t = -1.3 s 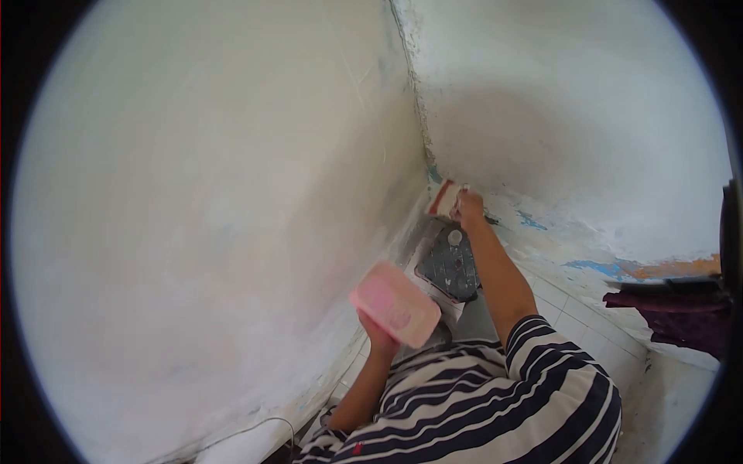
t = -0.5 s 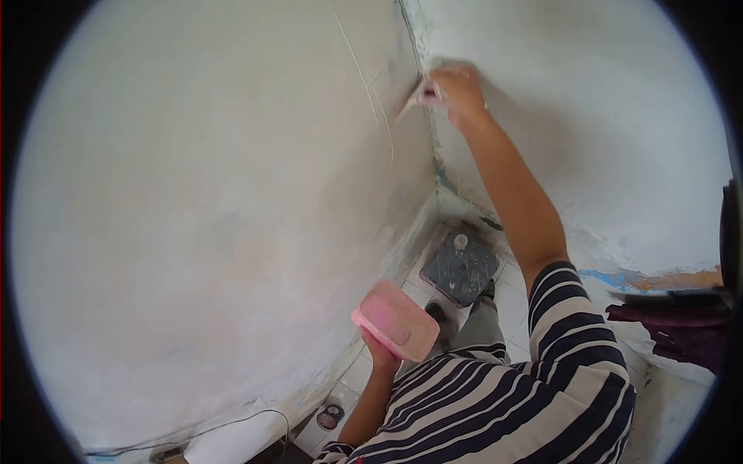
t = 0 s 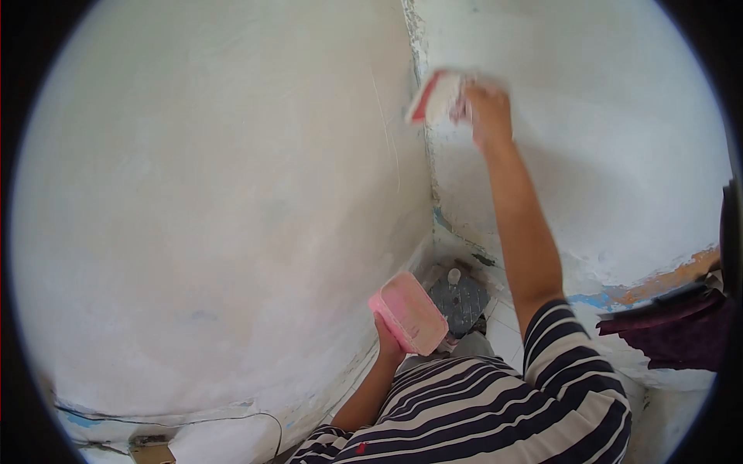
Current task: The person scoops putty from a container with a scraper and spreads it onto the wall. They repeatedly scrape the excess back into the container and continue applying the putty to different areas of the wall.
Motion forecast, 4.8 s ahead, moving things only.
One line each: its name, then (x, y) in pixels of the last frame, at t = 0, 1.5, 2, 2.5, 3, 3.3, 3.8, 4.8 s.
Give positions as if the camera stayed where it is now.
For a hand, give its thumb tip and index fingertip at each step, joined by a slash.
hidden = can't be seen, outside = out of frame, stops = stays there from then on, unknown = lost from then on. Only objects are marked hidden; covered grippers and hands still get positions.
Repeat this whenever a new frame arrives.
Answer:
red putty scraper: (439, 97) (409, 129) (429, 72) (420, 128) outside (423, 129) (385, 39) (403, 175)
right hand: (462, 88)/(456, 95) (420, 109)/(419, 113) (466, 79)/(459, 76) (427, 109)/(429, 114) outside (453, 112)/(445, 118) (416, 10)/(406, 18) (454, 171)/(439, 169)

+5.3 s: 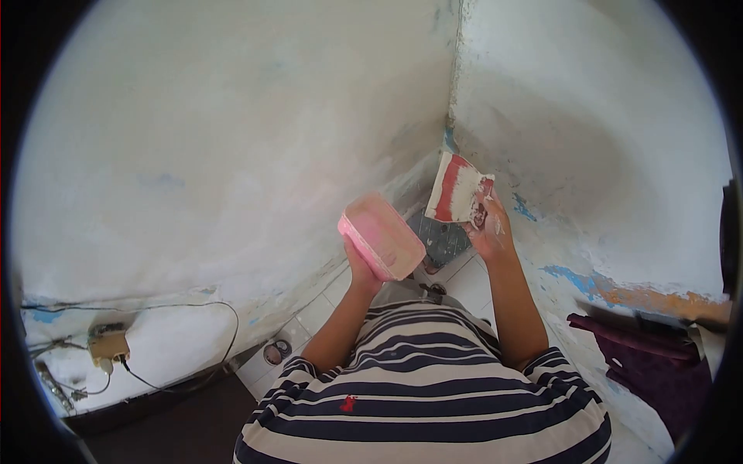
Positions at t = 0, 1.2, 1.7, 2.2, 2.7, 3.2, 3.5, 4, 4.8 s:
pink plastic putty container: hidden (324, 276) (328, 262) (336, 246) (338, 243) (338, 244) (343, 236) (332, 246) (337, 246)
red putty scraper: (459, 190) outside hidden hidden (386, 8) (340, 31) (385, 68) (338, 154) (333, 64)
right hand: (483, 192)/(475, 178) outside unknown

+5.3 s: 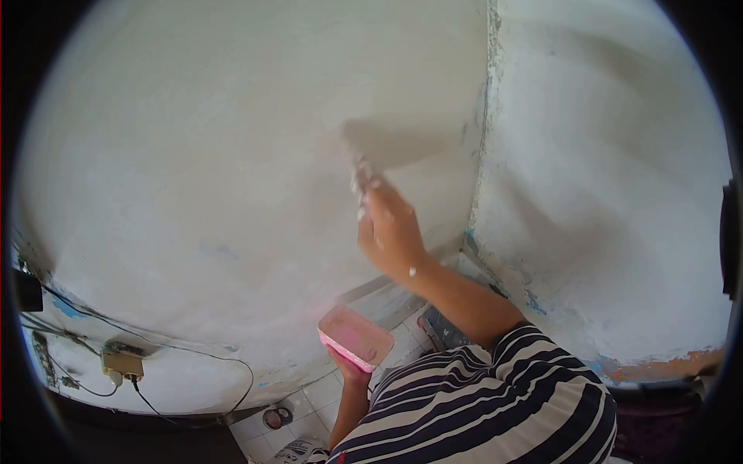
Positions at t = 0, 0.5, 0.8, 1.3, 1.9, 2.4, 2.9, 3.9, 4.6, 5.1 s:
pink plastic putty container: (355, 338) (356, 342) (358, 337) (352, 342) (336, 363) (327, 384) (309, 359) (361, 375) (413, 363) (418, 373)
red putty scraper: (359, 162) (454, 89) (354, 188) (475, 100) (289, 233) (312, 253) (343, 355) (370, 408) (448, 403) (447, 405)
left hand: (325, 342)/(343, 322) (325, 347)/(343, 326) (327, 341)/(344, 321) (320, 348)/(337, 325) (303, 369)/(321, 347) (295, 385)/(313, 364) (275, 372)/(289, 345) (359, 369)/(376, 341) (396, 382)/(407, 352) (409, 371)/(424, 349)
right hand: (378, 193)/(370, 172) (450, 118)/(452, 94) (385, 211)/(374, 189) (485, 118)/(484, 95) (333, 262)/(311, 237) (332, 281)/(315, 261) (360, 369)/(355, 352) (404, 404)/(387, 394) (481, 394)/(469, 387) (477, 396)/(465, 390)

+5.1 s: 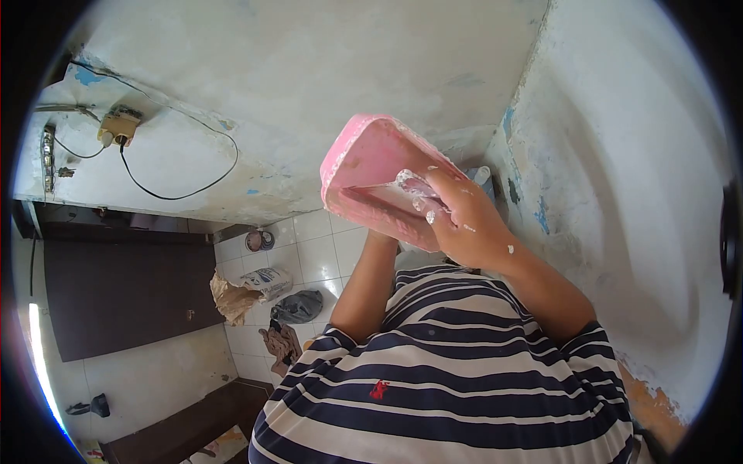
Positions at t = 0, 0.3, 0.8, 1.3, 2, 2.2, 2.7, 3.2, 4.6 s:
pink plastic putty container: (387, 177) (388, 175) (363, 157) (313, 141) (304, 143) (309, 143) (333, 109) (351, 100) (352, 90)
red putty scraper: (391, 195) (391, 193) (367, 171) (336, 147) (318, 134) (326, 120) (362, 73) (375, 69) hidden
left hand: (377, 167)/(405, 155) (369, 184)/(386, 158) (319, 171)/(347, 138) (275, 163)/(306, 127) (272, 157)/(303, 130) (277, 149)/(304, 131) (297, 110)/(328, 94) (315, 103)/(347, 90) (318, 90)/(357, 72)
right hand: (432, 206)/(420, 186) (429, 202)/(422, 182) (394, 179)/(393, 156) (344, 162)/(350, 154) (326, 145)/(335, 128) (337, 132)/(346, 116) (366, 89)/(371, 79) (386, 74)/(388, 66) unknown

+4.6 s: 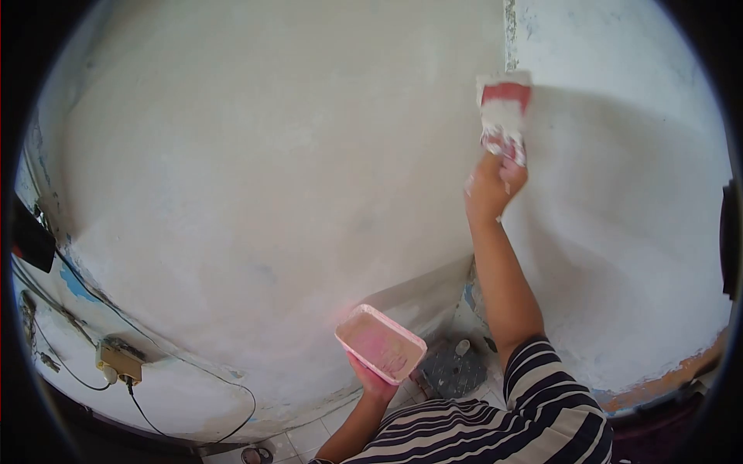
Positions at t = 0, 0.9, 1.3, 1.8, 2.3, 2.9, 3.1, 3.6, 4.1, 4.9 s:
red putty scraper: (504, 113) (438, 88) (433, 123) (421, 121) (430, 118) (446, 47) (392, 142) (387, 156) (407, 115) (401, 182)
left hand: (348, 349)/(378, 326) (351, 346)/(377, 326) (347, 342)/(372, 321) (346, 341)/(369, 322) (346, 345)/(369, 324) (344, 352)/(366, 330) (344, 353)/(367, 332) (342, 358)/(363, 337) stops
right hand: (486, 147)/(486, 132) (446, 125)/(434, 95) (439, 159)/(431, 132) (431, 155)/(422, 129) (431, 151)/(425, 126) (434, 119)/(427, 96) (402, 171)/(388, 145) (401, 191)/(385, 169) (424, 151)/(414, 130) (429, 197)/(415, 183)

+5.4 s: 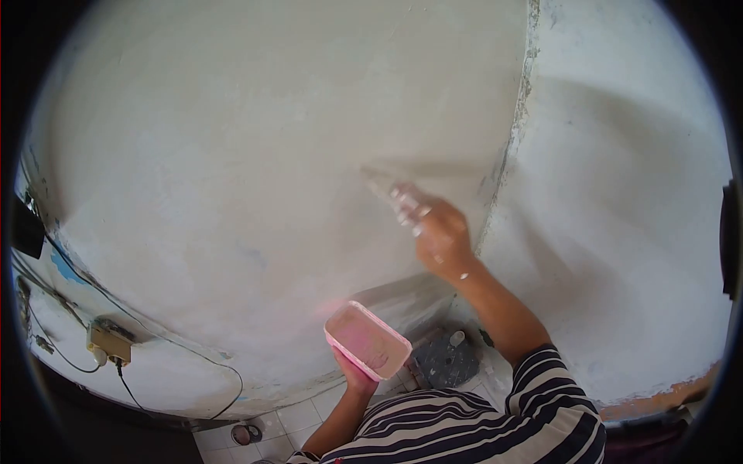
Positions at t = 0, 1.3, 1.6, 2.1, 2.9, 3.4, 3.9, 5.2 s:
pink plastic putty container: (367, 340) (360, 343) (358, 344) (361, 347) (361, 348) (359, 346) (359, 346) (356, 351)
red putty scraper: (392, 195) (491, 122) (395, 224) (415, 153) (392, 257) (426, 205) (455, 120) outside
left hand: (331, 344)/(354, 324) (326, 347)/(346, 327) (324, 348)/(345, 328) (325, 350)/(345, 331) (328, 351)/(348, 332) (325, 349)/(344, 329) (326, 348)/(346, 329) (322, 355)/(342, 334)
right hand: (423, 203)/(405, 188) (471, 167)/(468, 141) (407, 242)/(394, 226) (417, 191)/(410, 165) (409, 273)/(393, 257) (435, 235)/(424, 211) (466, 168)/(459, 139) (445, 51)/(430, 20)

